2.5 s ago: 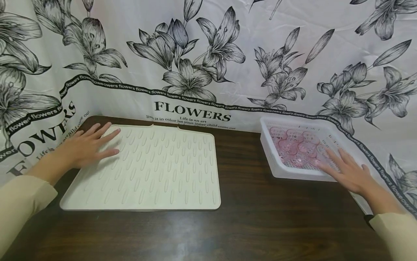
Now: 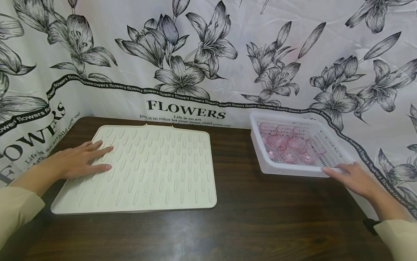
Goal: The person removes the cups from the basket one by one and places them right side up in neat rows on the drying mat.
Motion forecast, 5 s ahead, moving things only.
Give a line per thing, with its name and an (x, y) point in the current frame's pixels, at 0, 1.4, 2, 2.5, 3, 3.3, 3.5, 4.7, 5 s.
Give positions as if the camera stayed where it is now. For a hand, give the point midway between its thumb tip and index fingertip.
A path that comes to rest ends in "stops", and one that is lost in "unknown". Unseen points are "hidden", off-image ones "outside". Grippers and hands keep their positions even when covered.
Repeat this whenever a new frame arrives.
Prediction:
white plastic basket: (298, 144) (283, 145) (272, 145) (266, 146) stops
right hand: (329, 169) (312, 167) (303, 169) (296, 169) (293, 169) (291, 164) (291, 154) (284, 136) (283, 136)

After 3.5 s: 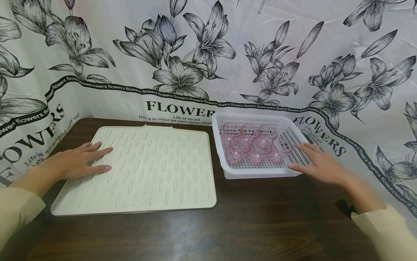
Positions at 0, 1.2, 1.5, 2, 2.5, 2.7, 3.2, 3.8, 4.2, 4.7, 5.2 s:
right hand: (290, 154) (283, 136) (282, 136) (280, 140) (278, 144) (278, 145) (277, 144) (277, 144) (276, 146) (277, 146) (279, 142)

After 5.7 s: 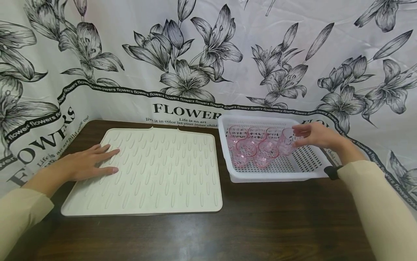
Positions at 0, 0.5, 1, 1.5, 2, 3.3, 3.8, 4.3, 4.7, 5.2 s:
clear pink cup: (288, 141) (286, 134) (273, 132) (263, 126) (243, 125) (200, 165) (196, 179) (199, 180) stops
right hand: (289, 137) (288, 128) (275, 125) (265, 121) (246, 118) (194, 162) (191, 176) (193, 177) (200, 160) (229, 125)

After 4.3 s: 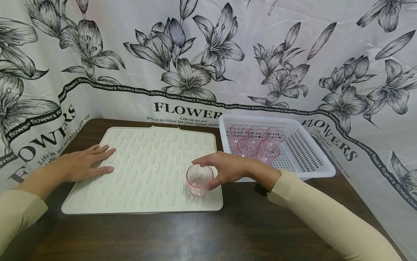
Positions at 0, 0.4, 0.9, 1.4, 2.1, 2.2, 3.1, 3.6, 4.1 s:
right hand: (194, 177) (202, 159) (230, 124) (254, 114) (277, 114) (278, 115) unknown

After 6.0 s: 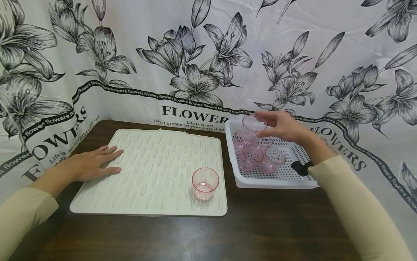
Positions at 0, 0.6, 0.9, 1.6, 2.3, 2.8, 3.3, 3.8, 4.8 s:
clear pink cup: (252, 129) (221, 139) (214, 144) (206, 152) (202, 155) stops
right hand: (252, 124) (221, 133) (212, 139) (202, 148) (198, 151) (199, 154) (208, 140) (240, 131) (272, 150)

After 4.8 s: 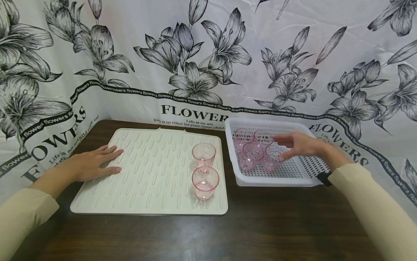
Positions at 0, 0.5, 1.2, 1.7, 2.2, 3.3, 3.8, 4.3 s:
clear pink cup: (272, 157) (272, 157) (273, 157) (273, 155) (276, 146) (250, 127) (223, 128) (198, 136)
right hand: (273, 148) (275, 152) (272, 155) (273, 151) (276, 143) (252, 121) (224, 122) (196, 131)

